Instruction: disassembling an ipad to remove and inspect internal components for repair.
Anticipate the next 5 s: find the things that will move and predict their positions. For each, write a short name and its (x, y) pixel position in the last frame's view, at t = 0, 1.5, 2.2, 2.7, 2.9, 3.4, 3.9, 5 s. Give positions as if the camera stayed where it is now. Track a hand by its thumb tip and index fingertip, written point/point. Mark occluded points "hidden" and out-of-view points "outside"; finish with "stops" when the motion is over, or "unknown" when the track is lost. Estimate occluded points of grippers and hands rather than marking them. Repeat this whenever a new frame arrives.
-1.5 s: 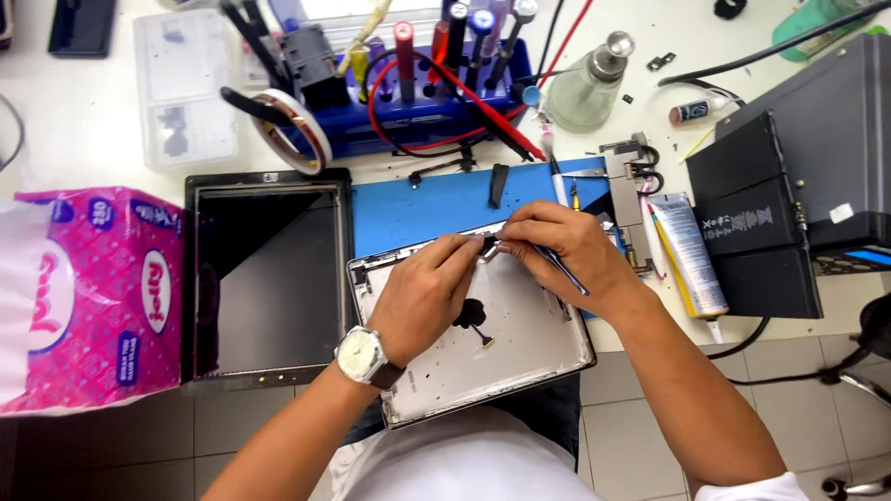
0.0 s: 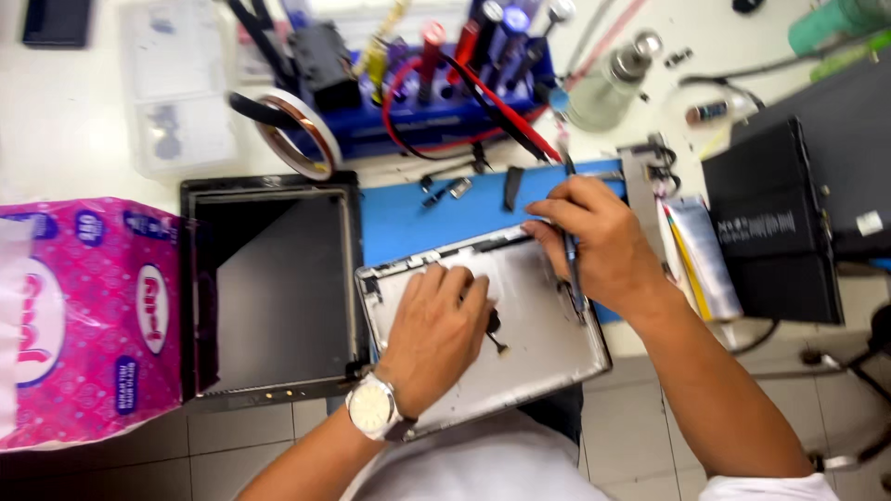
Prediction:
blue tweezers: (571, 257) (578, 326) (605, 337) (618, 325) (613, 309) (630, 318) (624, 320) (624, 327)
black L-shaped speaker assembly: (557, 250) (557, 250) (574, 256) (585, 256) (573, 252) (589, 260) (606, 262) (607, 262)
left hand: (490, 303)/(483, 283) (516, 259)/(494, 262) (535, 270)/(528, 273) (576, 291)/(569, 258) (576, 292)/(569, 269) (570, 305)/(567, 278) (582, 310)/(579, 291) (577, 302)/(574, 283)
right hand: (529, 222)/(529, 216) (569, 291)/(585, 281) (568, 314)/(586, 276) (609, 311)/(592, 278) (620, 291)/(601, 284) (621, 290)/(613, 279) stops

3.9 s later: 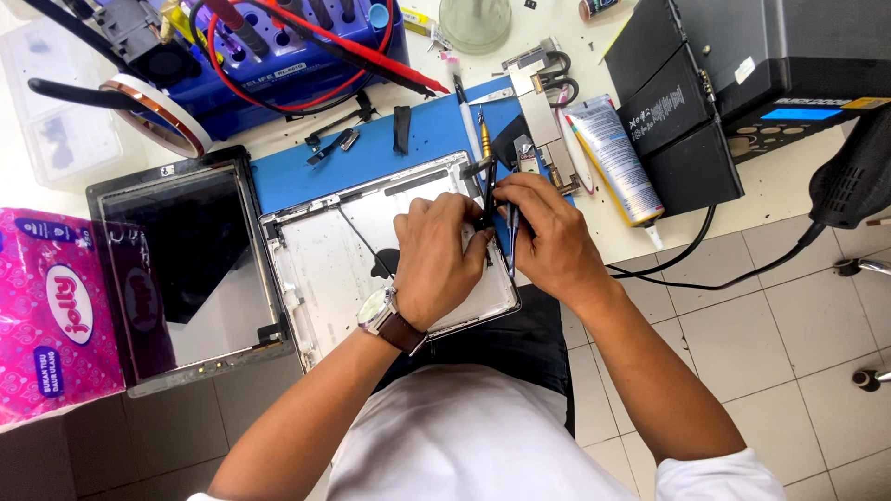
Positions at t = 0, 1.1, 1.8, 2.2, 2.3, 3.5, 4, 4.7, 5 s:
blue tweezers: (512, 237) (513, 243) (497, 246) (492, 247) (491, 247) (529, 241) (480, 214) (421, 152) (428, 138)
black L-shaped speaker assembly: (489, 181) (490, 182) (488, 186) (486, 185) (483, 184) (382, 124) (328, 135) (276, 145) (249, 166)
left hand: (482, 238)/(477, 219) (477, 231)/(471, 213) (471, 230)/(474, 216) (471, 231)/(472, 217) (469, 232)/(472, 218) (407, 186)/(400, 173) (372, 182)/(365, 172) (322, 182)/(308, 162) (307, 181)/(294, 169)
right hand: (503, 204)/(493, 194) (502, 207)/(495, 198) (507, 218)/(496, 203) (503, 217)/(493, 203) (500, 217)/(492, 202) (495, 200)/(482, 187) (412, 206)/(411, 210) (387, 141)/(385, 143) (383, 118)/(378, 120)

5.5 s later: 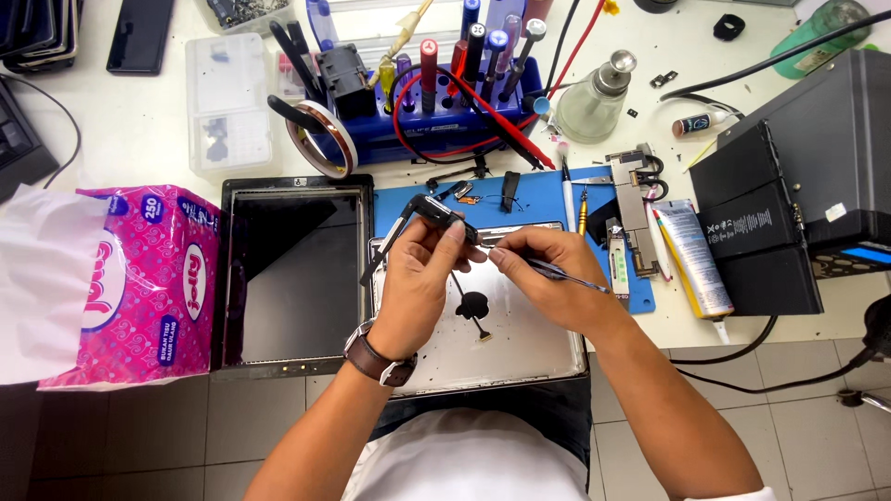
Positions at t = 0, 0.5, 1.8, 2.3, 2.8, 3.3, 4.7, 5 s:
blue tweezers: (557, 271) (569, 293) (527, 309) (582, 257) (548, 179) (504, 193) (514, 349) (515, 343)
black L-shaped speaker assembly: (429, 212) (446, 212) (466, 220) (509, 186) (479, 165) (466, 178) stops
left hand: (459, 227)/(464, 216) (467, 230)/(477, 222) (453, 228)/(477, 204) (452, 229)/(471, 234) (447, 234)/(441, 222) (453, 270)/(447, 253) (418, 281)/(440, 266) (413, 282)/(436, 263)
right hand: (499, 252)/(489, 258) (513, 261)/(509, 245) (503, 245)/(504, 247) (534, 201)/(536, 199) (509, 174)/(502, 171) (493, 190)/(487, 188) (493, 314)/(478, 321) (485, 302)/(470, 315)

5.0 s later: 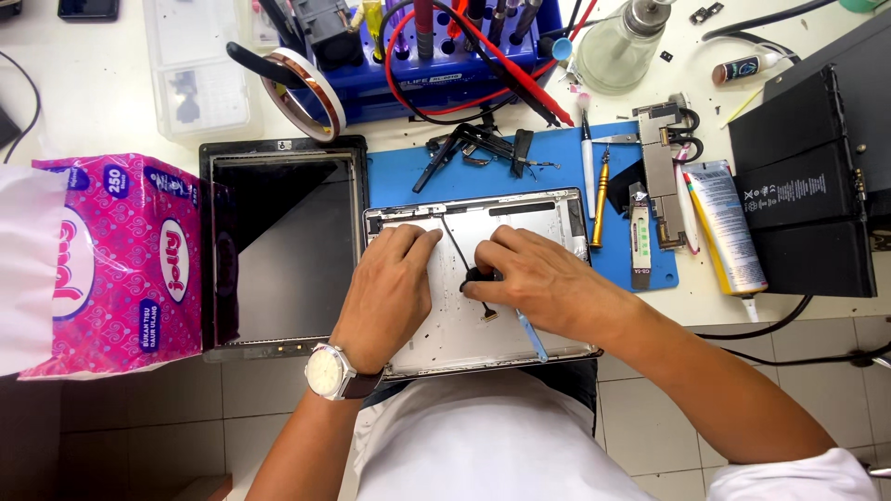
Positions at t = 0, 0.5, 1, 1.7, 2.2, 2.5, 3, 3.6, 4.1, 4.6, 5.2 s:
blue tweezers: (526, 326) (515, 320) (518, 218) (572, 226) (655, 226) (624, 271) (619, 268) (657, 249) (696, 259) (669, 257) (670, 259)
left hand: (414, 260)/(439, 238) (410, 255)/(435, 233) (421, 227)/(425, 217) (438, 228)/(438, 229) (495, 233)/(503, 227) (566, 221)/(569, 217) (573, 220)/(561, 221) (568, 214)/(566, 218) (609, 207)/(616, 205) (576, 271)/(576, 253) (573, 288)/(602, 281)
right hand: (493, 281)/(476, 295) (469, 279)/(472, 288) (457, 188)/(458, 202) (497, 184)/(494, 172) (617, 197)/(606, 185) (601, 234)/(600, 214) (598, 235)/(593, 223) (606, 214)/(600, 194) (642, 202)/(641, 205) (653, 203)/(651, 201) (648, 207)/(640, 196)

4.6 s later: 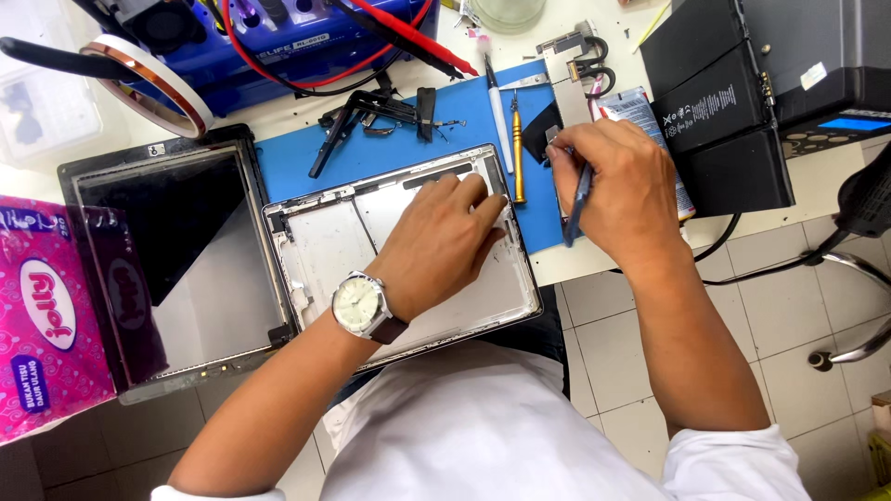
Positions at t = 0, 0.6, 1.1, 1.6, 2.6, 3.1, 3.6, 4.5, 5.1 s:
silver iPad back housing: (401, 260) (401, 260) (401, 260) (401, 260) (401, 260) (406, 263) (407, 251) (453, 172) (360, 165)
blue tweezers: (578, 202) (576, 204) (549, 140) (548, 140) (528, 137) (532, 148) stops
left hand: (495, 232)/(492, 212) (494, 250)/(523, 237) (402, 203)/(399, 167) (363, 204)/(359, 173) (336, 215)/(336, 188) (330, 196)/(318, 194) (313, 194)/(303, 192) (236, 214)/(240, 229) (297, 269)/(298, 236)
right hand: (557, 146)/(555, 144) (552, 151)/(543, 141) (508, 175)/(527, 129) (534, 192)/(550, 140) (527, 176)/(537, 125) (500, 217)/(524, 207) (512, 205)/(528, 188) (584, 148)/(575, 154) (544, 169)/(548, 141)

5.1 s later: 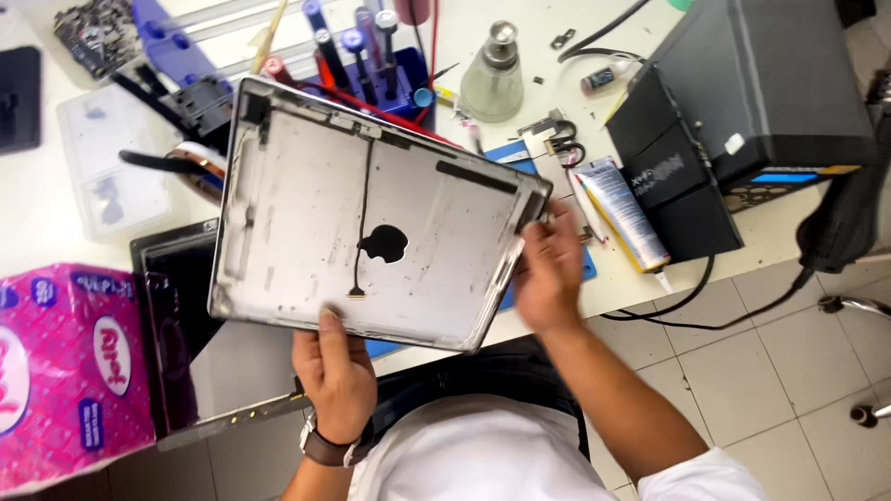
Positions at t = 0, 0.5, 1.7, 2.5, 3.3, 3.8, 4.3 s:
silver iPad back housing: (379, 230) (357, 289) (246, 306) (242, 318) stops
long shielded logic board: (548, 164) (548, 164) (548, 164) (548, 164) (566, 155) (423, 245) (434, 236)
left hand: (324, 317)/(325, 289) (232, 351)/(248, 324) (293, 378)/(246, 329) (357, 333)/(347, 339) (523, 256)/(515, 234) (427, 248)/(433, 220) (412, 230)/(423, 218)
right hand: (529, 227)/(531, 204) (422, 248)/(402, 245) (297, 315)/(291, 305) (348, 308)/(341, 288) (561, 164)/(581, 151) (443, 258)/(428, 235) (538, 191)/(518, 186)

